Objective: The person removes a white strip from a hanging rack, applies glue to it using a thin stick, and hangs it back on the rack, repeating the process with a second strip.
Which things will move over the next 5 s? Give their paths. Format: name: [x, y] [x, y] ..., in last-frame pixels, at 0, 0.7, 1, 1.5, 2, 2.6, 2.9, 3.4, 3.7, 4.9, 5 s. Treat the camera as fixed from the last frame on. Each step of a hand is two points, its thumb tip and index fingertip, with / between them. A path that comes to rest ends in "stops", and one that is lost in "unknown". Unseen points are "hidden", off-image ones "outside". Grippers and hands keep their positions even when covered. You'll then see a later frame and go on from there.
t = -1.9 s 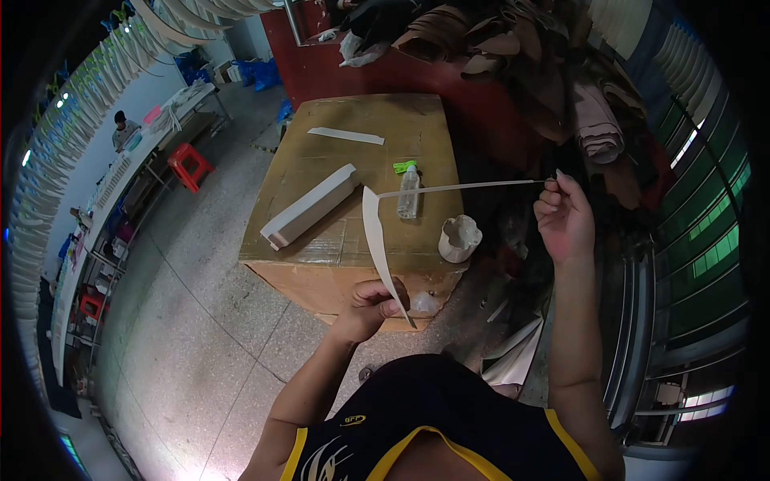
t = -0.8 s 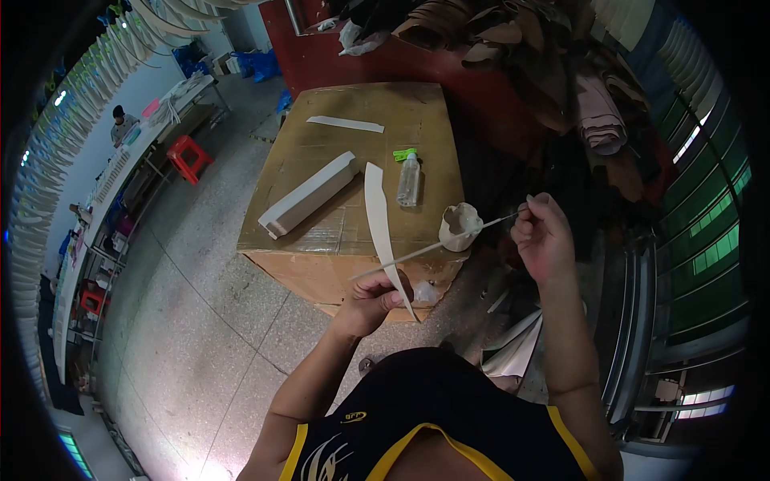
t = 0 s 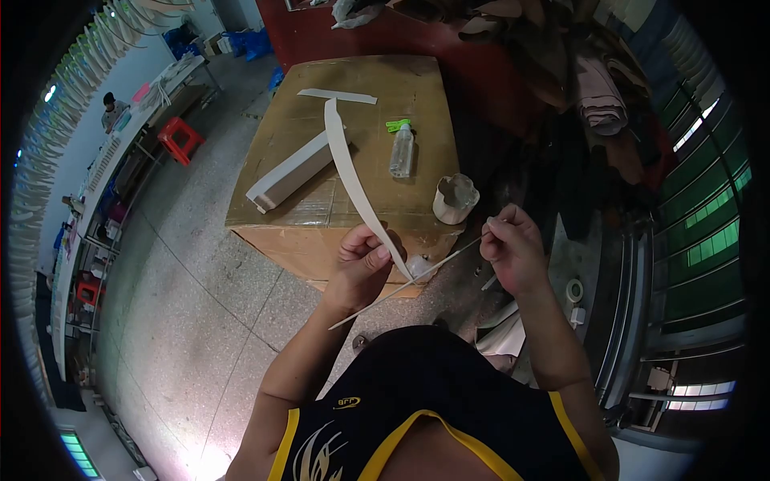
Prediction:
thin glue stick: [408, 284] [464, 240] [488, 167] [433, 117] [425, 125] [427, 139] [404, 211] [419, 213] [498, 153] hidden hidden
white strip: [351, 184] [368, 170] [328, 157] [293, 213] [319, 226] [328, 223] [326, 217] [284, 206] [265, 207] outside outside
left hand: [386, 253]/[388, 224] [368, 227]/[365, 190] [274, 189]/[275, 130] [278, 209]/[252, 135] [299, 230]/[280, 159] [307, 229]/[291, 162] [303, 214]/[283, 151] [233, 190]/[212, 112] [201, 186]/[193, 116] unknown
right hand: [495, 222]/[500, 226] [574, 189]/[576, 194] [626, 144]/[626, 147] [574, 70]/[586, 89] [560, 72]/[573, 89] [556, 81]/[568, 97] [502, 123]/[515, 138] [448, 173]/[466, 181] [559, 82]/[575, 103] unknown

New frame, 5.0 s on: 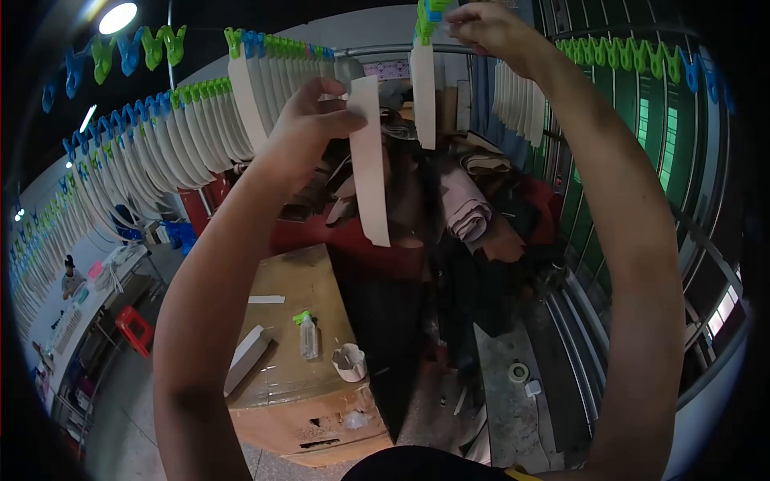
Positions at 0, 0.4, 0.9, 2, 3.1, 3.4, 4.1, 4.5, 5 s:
thin glue stick: hidden hidden hidden hidden [343, 347] [342, 351] [336, 314] [328, 328] [331, 330]
white strip: [369, 162] [423, 115] [429, 106] [414, 103] hidden hidden hidden hidden hidden
white strip: hidden hidden hidden hidden [188, 337] [195, 384] [252, 380] [268, 386] [274, 391]
left hand: [359, 116]/[346, 92] [424, 75]/[405, 55] [423, 59]/[404, 43] [233, 308]/[231, 285] [205, 377]/[194, 363] [237, 410]/[227, 400] [285, 415]/[285, 408] [301, 425]/[297, 413] [306, 432]/[302, 419]

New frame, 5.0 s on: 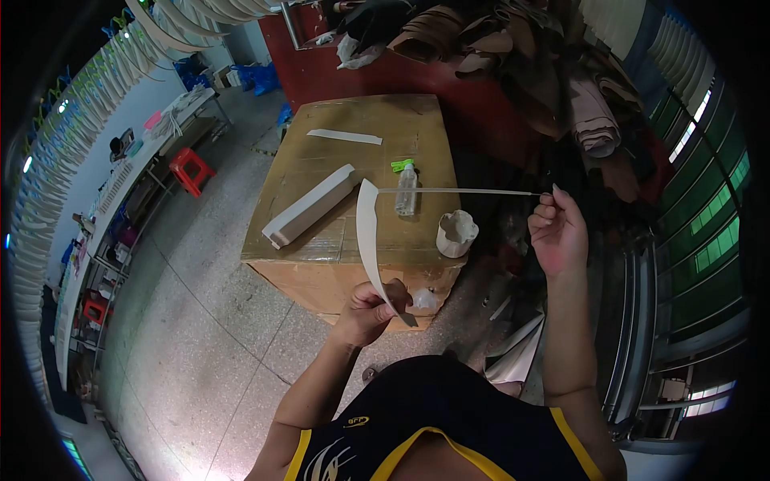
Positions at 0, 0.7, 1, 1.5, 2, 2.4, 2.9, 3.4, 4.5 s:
thin glue stick: [461, 190] [460, 207] [456, 215] [430, 269] [417, 311] [419, 319] [461, 272] [461, 188] [422, 182]
white strip: [369, 253] [374, 256] [377, 255] [377, 250] [364, 229] [367, 229] [380, 208] [350, 220] [341, 267]
left hand: [395, 316]/[397, 298] [400, 319]/[401, 302] [400, 319]/[401, 303] [400, 312]/[402, 296] [394, 293]/[394, 279] [392, 286]/[392, 267] [349, 260]/[351, 225] [297, 235]/[288, 181] [325, 269]/[310, 210]
right hand: [560, 189]/[559, 195] [556, 199]/[556, 207] [552, 202]/[554, 210] [529, 224]/[532, 231] [501, 254]/[503, 258] [499, 260]/[503, 264] [572, 208]/[573, 212] [599, 145]/[598, 153] [533, 130]/[544, 144]

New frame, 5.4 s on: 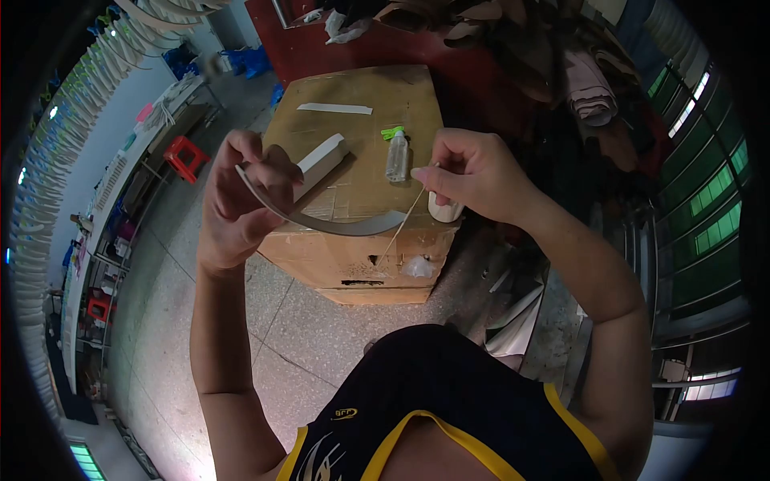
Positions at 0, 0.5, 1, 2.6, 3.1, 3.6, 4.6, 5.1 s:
thin glue stick: [407, 216] [448, 181] [448, 176] hidden hidden hidden hidden hidden
white strip: [310, 224] [262, 226] [303, 197] outside outside outside outside hidden
left hand: [280, 217]/[258, 150] [203, 214]/[194, 146] [239, 178]/[236, 126] unknown
right hand: [424, 174]/[445, 176] [484, 103]/[507, 115] [450, 151]/[468, 150] unknown

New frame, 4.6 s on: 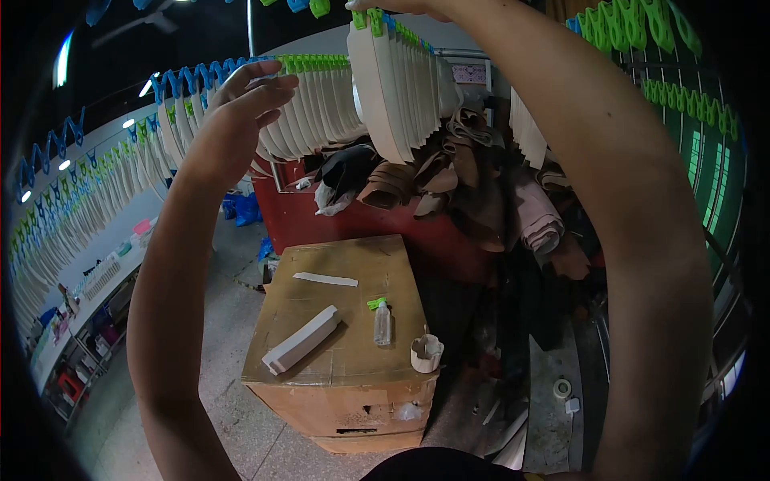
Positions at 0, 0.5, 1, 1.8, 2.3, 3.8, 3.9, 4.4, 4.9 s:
thin glue stick: hidden hidden hidden hidden hidden [430, 338] [429, 339] [436, 318] [434, 309]
white strip: hidden hidden hidden hidden hidden [254, 358] [264, 360] [296, 366] [337, 364]
left hand: [281, 87]/[281, 66] [249, 131]/[262, 95] [244, 167]/[254, 123] [310, 342]/[309, 329] [292, 345]/[285, 329] [302, 388]/[294, 379] [312, 390]/[303, 383] [343, 399]/[338, 389] [367, 403]/[370, 398]
right hand: [464, 18]/[448, 29] [482, 26]/[461, 39] [558, 66]/[530, 75] [682, 321]/[659, 353] [673, 344]/[651, 379] [433, 334]/[437, 333] [431, 336]/[436, 335] [439, 296]/[447, 293] [516, 265]/[516, 269]

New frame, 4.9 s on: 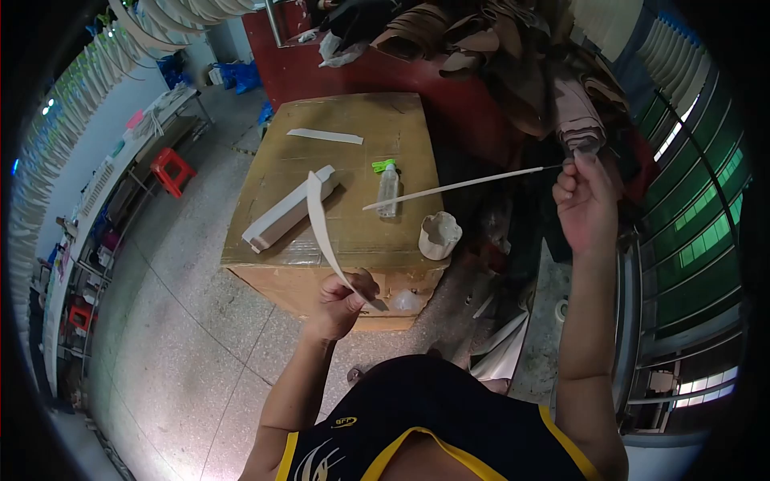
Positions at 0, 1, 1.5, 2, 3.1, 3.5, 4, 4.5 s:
thin glue stick: [463, 184] [440, 186] [432, 203] [425, 218] [401, 311] [401, 320] [447, 284] [441, 196]
white strip: [325, 244] [347, 249] [349, 251] [351, 250] [349, 232] [351, 237] [360, 227] [299, 255]
left hand: [360, 300]/[364, 292] [374, 309]/[375, 293] [376, 312]/[377, 300] [377, 312]/[377, 302] [375, 295]/[376, 284] [376, 293]/[377, 280] [350, 276]/[349, 247] [287, 257]/[261, 202]
right hand: [581, 156]/[581, 162] [545, 178]/[544, 183] [535, 187]/[535, 193] [529, 194]/[531, 201] [482, 249]/[484, 253] [477, 257]/[480, 260] [547, 217]/[548, 223] [578, 142]/[582, 154]

